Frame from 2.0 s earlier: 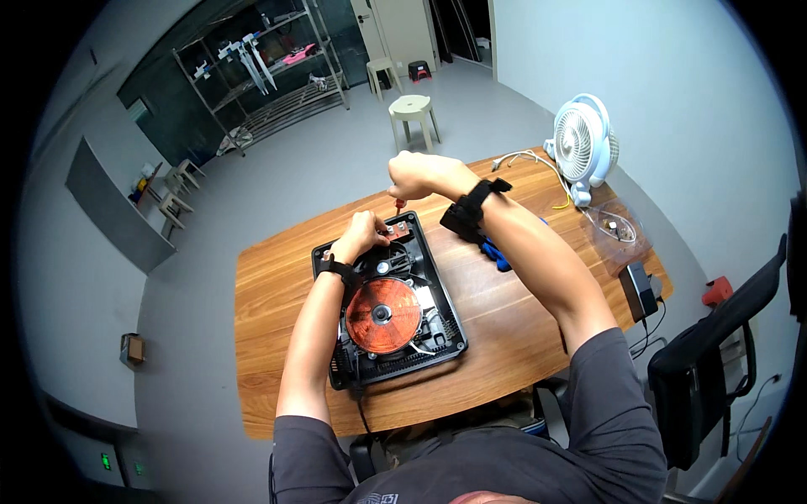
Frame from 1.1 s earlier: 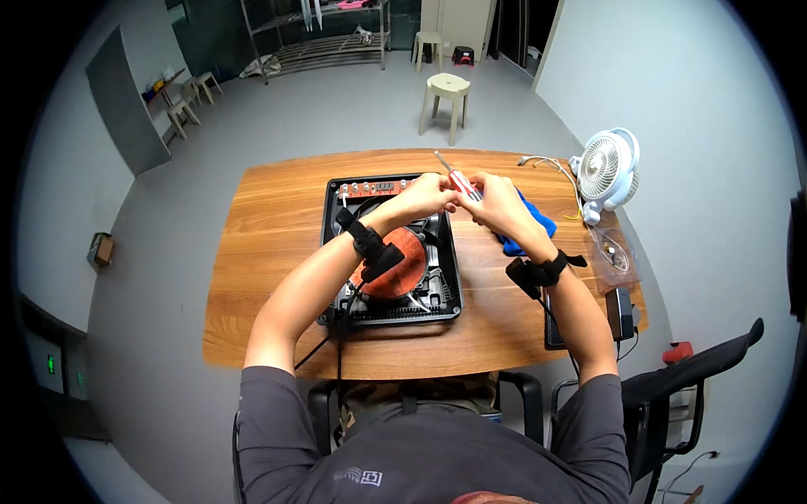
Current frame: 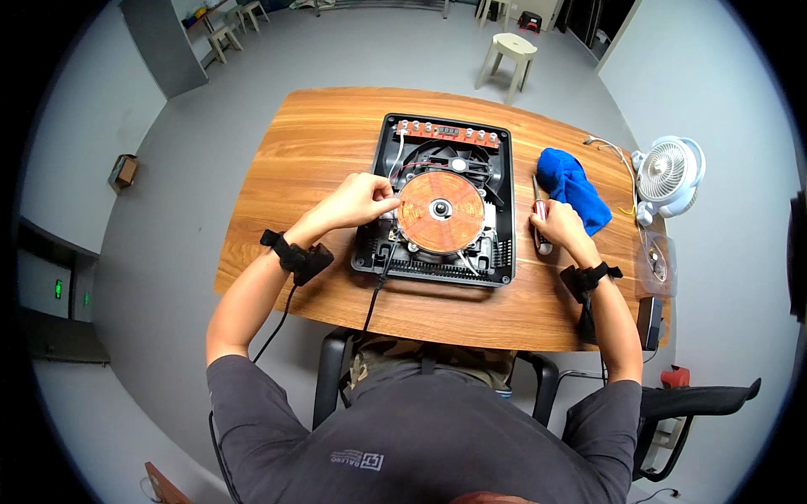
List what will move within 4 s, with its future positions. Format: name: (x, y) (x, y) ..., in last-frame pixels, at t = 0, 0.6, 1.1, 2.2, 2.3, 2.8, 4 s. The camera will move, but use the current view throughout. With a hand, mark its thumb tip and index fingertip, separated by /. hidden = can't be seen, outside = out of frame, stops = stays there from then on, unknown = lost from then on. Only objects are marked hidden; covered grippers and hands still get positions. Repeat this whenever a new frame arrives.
black induction cooker base with copper coil: (439, 199) (439, 199) (439, 200) (436, 199) (436, 199) (469, 199) (520, 209)
left hand: (397, 203)/(385, 205) (396, 244)/(379, 244) (386, 239)/(372, 243) (388, 207)/(363, 196) (387, 207)/(362, 197) (403, 221)/(385, 201) (468, 243)/(442, 232)
right hand: (533, 214)/(547, 214) (532, 198)/(548, 203) (503, 208)/(518, 210) (502, 212)/(512, 213) (502, 213)/(511, 213) (543, 211)/(558, 218) (584, 195)/(599, 204)

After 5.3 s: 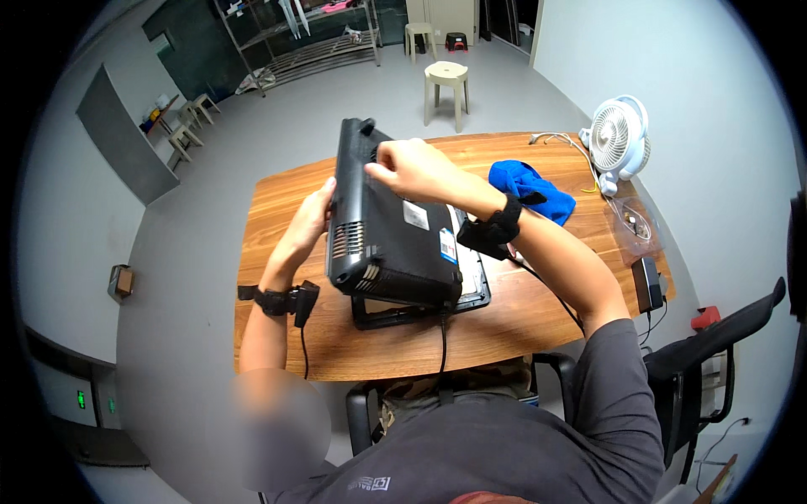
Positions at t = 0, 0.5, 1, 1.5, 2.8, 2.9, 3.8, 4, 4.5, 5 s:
black induction cooker base with copper coil: (391, 224) (384, 236) (391, 242) (395, 242) (411, 242) stops
black power cord: (444, 348) (444, 348) (444, 348) (444, 348) (444, 348) (444, 348) (444, 348) (444, 348) (446, 352) (471, 345)
left hand: (330, 178)/(351, 196) (334, 223)/(328, 226) (335, 235)/(332, 244) (340, 236)/(334, 236) (353, 238)/(339, 236) (355, 238)/(340, 236) (360, 244)/(341, 239) (379, 253)/(365, 247) (434, 328)/(451, 317) (457, 332)/(470, 319)
right hand: (369, 168)/(388, 170) (442, 223)/(459, 244) (439, 230)/(452, 242) (441, 226)/(451, 239) (451, 228)/(463, 244) (452, 228)/(463, 243) (448, 219)/(448, 237) (448, 219)/(450, 236) (448, 219)/(455, 238) (448, 220)/(448, 237)

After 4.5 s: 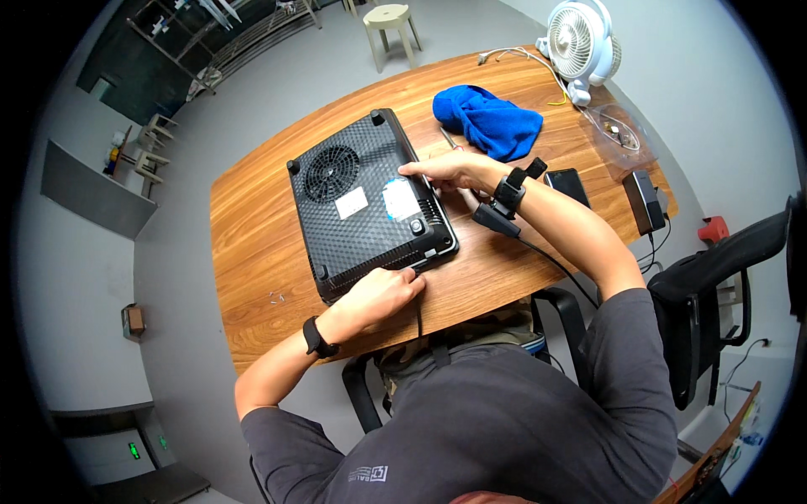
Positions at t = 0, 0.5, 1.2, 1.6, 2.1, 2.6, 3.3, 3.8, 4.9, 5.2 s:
blue cloth: (488, 122) (488, 122) (488, 122) (488, 122) (488, 122) (488, 122) (488, 122) (482, 125) (475, 127) (462, 124)
black power cord: (420, 315) (445, 303) (441, 293) stops
left hand: (404, 291)/(420, 275) (428, 290)/(440, 273) (405, 276)/(410, 260) (350, 252)/(343, 208) (351, 255)/(346, 210) (348, 253)/(344, 211) (353, 248)/(349, 209) (358, 246)/(351, 208) (274, 293)/(274, 286) (280, 295)/(276, 289)
right hand: (395, 170)/(412, 186) (394, 172)/(403, 187) (395, 178)/(420, 180) (398, 178)/(415, 161) (398, 180)/(416, 161) (390, 182)/(409, 152) (397, 170)/(414, 160) (474, 131)/(461, 98) (481, 122)/(472, 84) (480, 150)/(492, 132)

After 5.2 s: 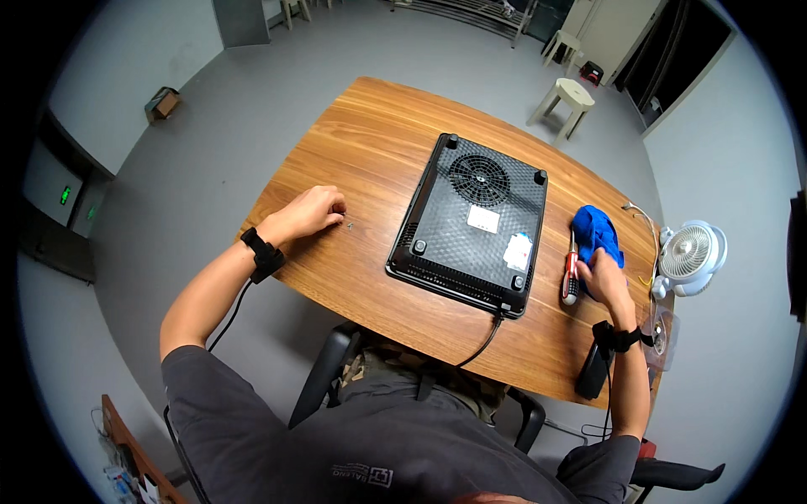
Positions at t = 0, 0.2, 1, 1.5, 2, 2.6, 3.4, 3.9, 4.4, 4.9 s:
stars-and-stripes screwdriver: (571, 267) (571, 267) (558, 246) (516, 256) (518, 260) (521, 262) (515, 262) (475, 248) (393, 244) (371, 238)
small metal screw: (342, 219) (343, 217) (413, 220) (439, 229) (448, 236) (449, 236) (440, 240) (418, 254) (381, 259) (375, 256)
left hand: (340, 218)/(340, 211) (343, 216)/(342, 208) (408, 213)/(405, 210) (436, 232)/(436, 226) (444, 238)/(444, 232) (445, 240)/(450, 227) (436, 244)/(448, 229) (421, 233)/(443, 191) (426, 250)/(458, 205) (429, 246)/(449, 216)
right hand: (579, 266)/(595, 262) (569, 272)/(588, 272) (561, 263)/(564, 254) (526, 274)/(528, 256) (525, 277)/(528, 260) (528, 279)/(527, 261) (524, 278)/(530, 260) (502, 264)/(505, 236) (437, 264)/(427, 236) (419, 252)/(406, 227)

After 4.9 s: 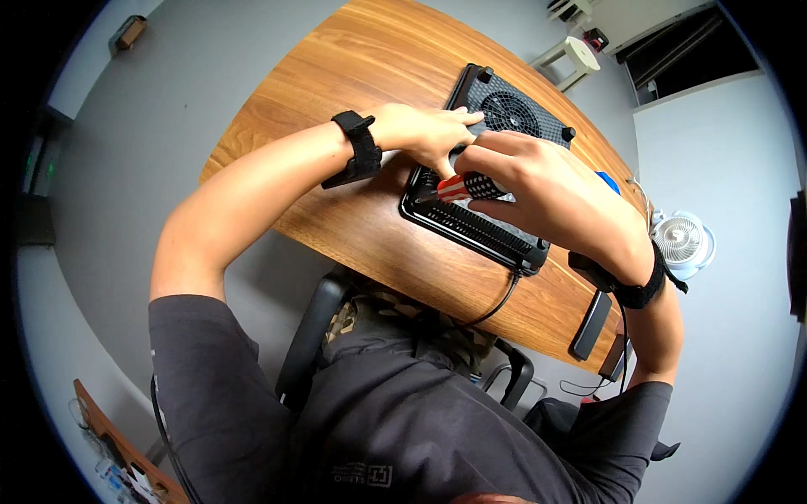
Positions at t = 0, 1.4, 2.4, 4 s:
stars-and-stripes screwdriver: (454, 189) (437, 192) (439, 192) (491, 174)
left hand: (446, 187)/(469, 155) (455, 160)/(476, 127) (452, 165)/(472, 123) (327, 147)/(335, 138)
right hand: (474, 204)/(464, 171) (444, 186)/(447, 154) (440, 194)/(441, 166) (506, 182)/(513, 161)

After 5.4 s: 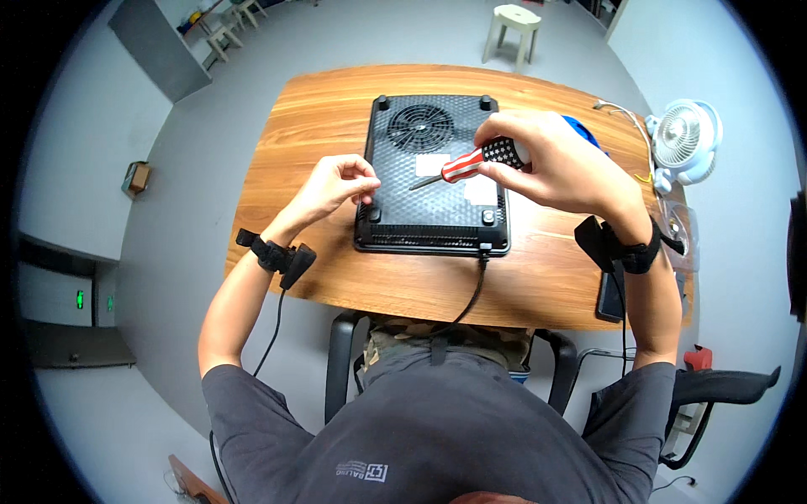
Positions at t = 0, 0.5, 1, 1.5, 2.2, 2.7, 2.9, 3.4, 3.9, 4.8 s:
stars-and-stripes screwdriver: (463, 165) (521, 151) (520, 143) (531, 143) (589, 192) (556, 229) (545, 228) (527, 226) (522, 219) (513, 228)
small metal screw: (380, 183) (447, 158) (442, 148) (452, 147) (524, 199) (512, 235) (506, 234) (500, 233) hidden hidden
left hand: (377, 182)/(373, 183) (441, 155)/(446, 155) (431, 141)/(437, 141) (443, 144)/(450, 143) (451, 235)/(488, 192) (453, 241)/(493, 198) stops
right hand: (486, 170)/(487, 143) (541, 161)/(544, 136) (542, 150)/(546, 129) (552, 150)/(555, 130) (609, 197)/(612, 179) (578, 243)/(574, 218) (565, 243)/(564, 219) (545, 238)/(549, 216) (527, 205)/(521, 168) (509, 214)/(535, 216)

